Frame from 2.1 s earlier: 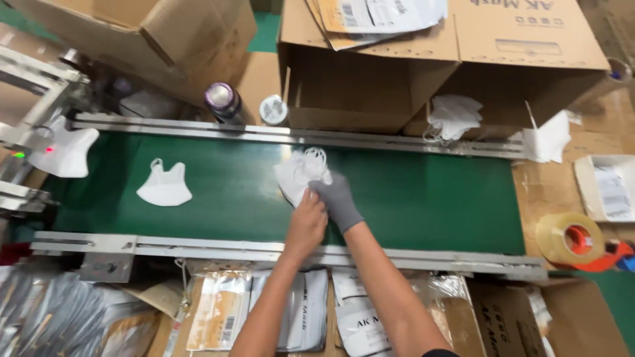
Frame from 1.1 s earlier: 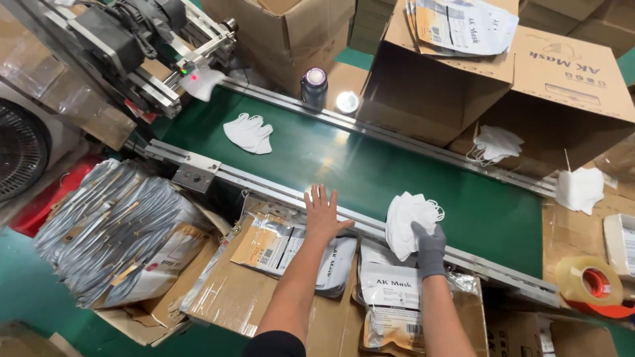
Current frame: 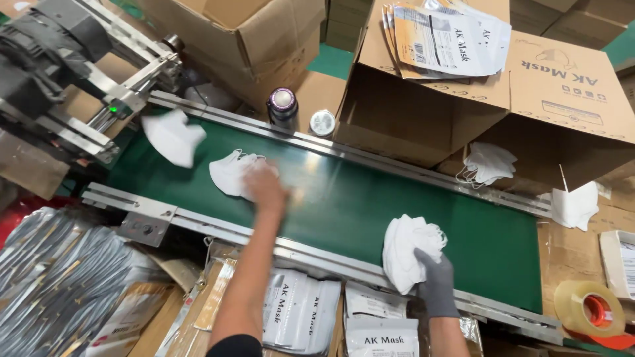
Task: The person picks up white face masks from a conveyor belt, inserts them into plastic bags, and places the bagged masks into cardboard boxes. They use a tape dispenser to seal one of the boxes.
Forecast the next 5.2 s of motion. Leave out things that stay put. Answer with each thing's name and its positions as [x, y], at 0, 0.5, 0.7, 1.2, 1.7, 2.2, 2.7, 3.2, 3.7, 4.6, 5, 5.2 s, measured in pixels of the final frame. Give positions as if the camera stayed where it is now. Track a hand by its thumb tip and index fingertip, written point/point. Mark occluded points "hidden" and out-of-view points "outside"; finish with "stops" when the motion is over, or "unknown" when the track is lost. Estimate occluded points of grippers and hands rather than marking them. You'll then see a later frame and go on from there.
stack of white face masks: [410, 251] [313, 199] [324, 226] [334, 235] [410, 188] [326, 289] [305, 293] hidden hidden hidden hidden hidden
AK Mask plastic bag: [260, 302] [260, 302] [260, 302] [260, 302] [248, 307] [236, 315] [271, 304] [309, 284] [300, 335] [331, 336] [379, 351] [376, 343]
pile of filled AK Mask bags: [380, 332] [380, 332] [380, 332] [380, 332] [380, 332] [380, 332] [380, 332] [380, 332] [380, 332] [380, 332] [380, 332] outside
left hand: [291, 190]/[273, 166] [306, 216]/[302, 198] [320, 245]/[310, 208] [327, 254]/[320, 207] [283, 289]/[279, 286] [277, 305]/[274, 301] [288, 303]/[288, 303] [301, 301]/[311, 287] [296, 302]/[298, 293] [292, 271]/[291, 277] outside/[388, 338] outside/[357, 342]
right hand: [418, 250]/[420, 240] [340, 208]/[347, 185] [331, 229]/[338, 200] [344, 243]/[352, 213] [364, 228]/[375, 198] [332, 292]/[328, 279] [314, 302]/[329, 283] [321, 292]/[321, 283] [319, 320]/[324, 312] outside/[349, 349] [392, 335]/[405, 322] [410, 345]/[404, 342]

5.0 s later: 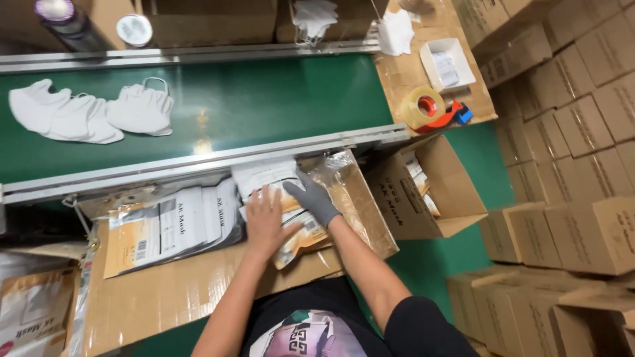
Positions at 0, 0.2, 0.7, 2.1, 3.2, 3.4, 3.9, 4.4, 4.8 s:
AK Mask plastic bag: [273, 193] [269, 189] [276, 184] [410, 156] [394, 155] [394, 160] [448, 155] stops
pile of filled AK Mask bags: [296, 230] [296, 236] [298, 235] [405, 172] [388, 170] [388, 174] [436, 135] [436, 135] hidden
left hand: [301, 221]/[277, 182] [284, 239]/[260, 203] [281, 228]/[272, 202] [391, 169]/[408, 166] [369, 174]/[371, 154] [366, 179]/[369, 154] [394, 129]/[394, 126] [364, 116]/[363, 112] [224, 137]/[222, 132]
right hand: [287, 185]/[294, 172] [300, 182]/[300, 186] [285, 198]/[278, 185] [400, 188]/[410, 180] [377, 169]/[383, 161] [375, 169]/[381, 165] [429, 260]/[427, 257] unknown

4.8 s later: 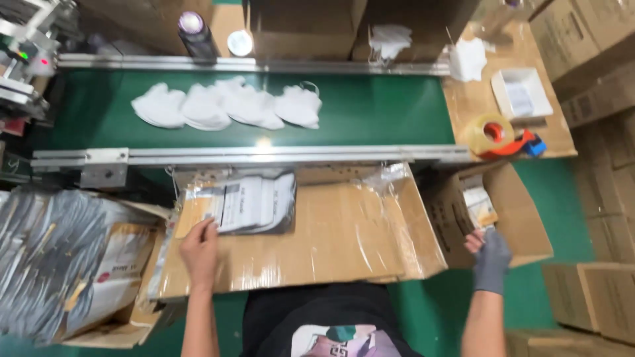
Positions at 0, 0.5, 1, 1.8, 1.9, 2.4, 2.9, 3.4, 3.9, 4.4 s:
stack of white face masks: [298, 106] [270, 155] [228, 164] [261, 162] [230, 163] [227, 172] [203, 198] [217, 203] [224, 203] [227, 193]
left hand: [217, 223]/[216, 217] [218, 222]/[218, 213] [213, 210]/[212, 205] [204, 182]/[200, 180] [231, 183]/[227, 179] [192, 195]/[181, 193] [196, 208]/[186, 199] [217, 220]/[185, 180] [223, 222]/[195, 188] [219, 223]/[198, 209]
right hand: [487, 233]/[479, 231] [275, 157]/[299, 153] [230, 150]/[242, 143] [252, 167]/[254, 158] [232, 167]/[231, 158] [222, 182]/[228, 160] [220, 199]/[215, 170] [227, 205]/[207, 180] [239, 204]/[229, 168] [225, 194]/[222, 168]

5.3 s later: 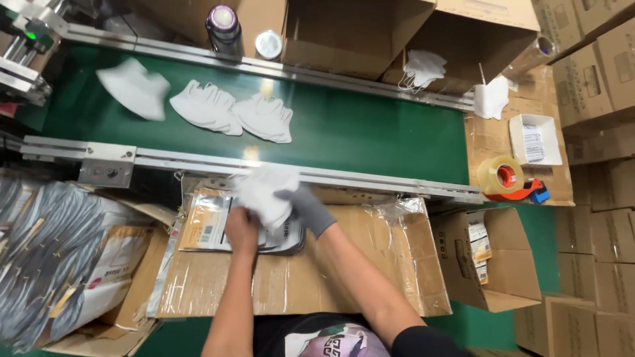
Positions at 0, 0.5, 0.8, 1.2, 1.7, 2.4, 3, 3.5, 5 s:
stack of white face masks: [268, 195] [275, 194] [285, 206] [289, 203] hidden hidden hidden hidden hidden
AK Mask plastic bag: [218, 220] [241, 208] [249, 210] [271, 162] [253, 189] [297, 228] [294, 222] [351, 217] [351, 217]
stack of white face masks: [264, 118] [264, 118] [264, 118] [264, 118] [264, 118] [264, 118] [264, 118] [317, 112] [338, 102]
left hand: [256, 217]/[248, 212] [275, 199]/[273, 200] [283, 193]/[281, 193] [264, 215]/[252, 203] [274, 214]/[285, 196] [283, 202]/[284, 199] [279, 186]/[278, 188] [263, 135]/[260, 135] [237, 105]/[215, 97]
right hand: [281, 193]/[276, 185] [280, 204]/[290, 182] [285, 212]/[294, 192] [310, 193]/[306, 187] [281, 217]/[276, 207] [312, 212]/[321, 196] [332, 230]/[327, 224] [326, 120]/[345, 129] [342, 110]/[342, 100]

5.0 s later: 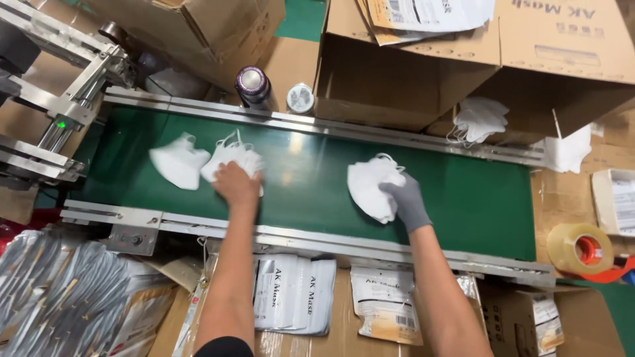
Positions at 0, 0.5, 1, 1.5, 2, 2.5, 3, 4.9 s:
stack of white face masks: [375, 187] [294, 195] [292, 210] [342, 204] [295, 292] [311, 320] hidden hidden
AK Mask plastic bag: [253, 293] [253, 293] [253, 293] [243, 285] [244, 280] [283, 292] [308, 260] [337, 281]
left hand: [267, 171]/[245, 163] [291, 206]/[275, 185] [293, 216]/[262, 186] [276, 292]/[272, 295] [286, 288]/[283, 283] [302, 290]/[301, 290] [293, 308]/[316, 284] [297, 313]/[301, 301]
right hand: [380, 183]/[381, 169] [308, 200]/[312, 164] [302, 221]/[308, 192] [341, 215]/[336, 199] [313, 278]/[307, 268] [306, 301]/[316, 277] [324, 288]/[327, 267] [361, 328]/[369, 294]

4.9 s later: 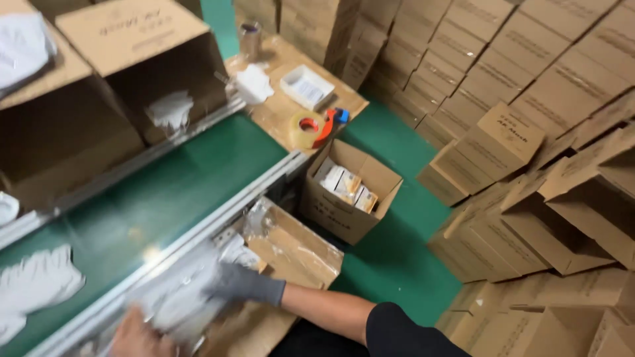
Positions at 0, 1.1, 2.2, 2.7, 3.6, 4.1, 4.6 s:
AK Mask plastic bag: [184, 293] [245, 291] stops
stack of white face masks: [42, 280] [42, 280] [131, 233] [99, 244] [187, 235] [190, 236] [186, 233]
left hand: [148, 337]/[151, 330] [149, 254]/[133, 257] [48, 277]/[7, 279] [88, 278]/[79, 275] [154, 289]/[98, 292] [157, 289]/[104, 292] [147, 283]/[92, 287]
right hand: [211, 297]/[207, 274] [168, 255]/[175, 254] [126, 224]/[125, 217] [97, 238]/[98, 229] [187, 232]/[186, 223] stops

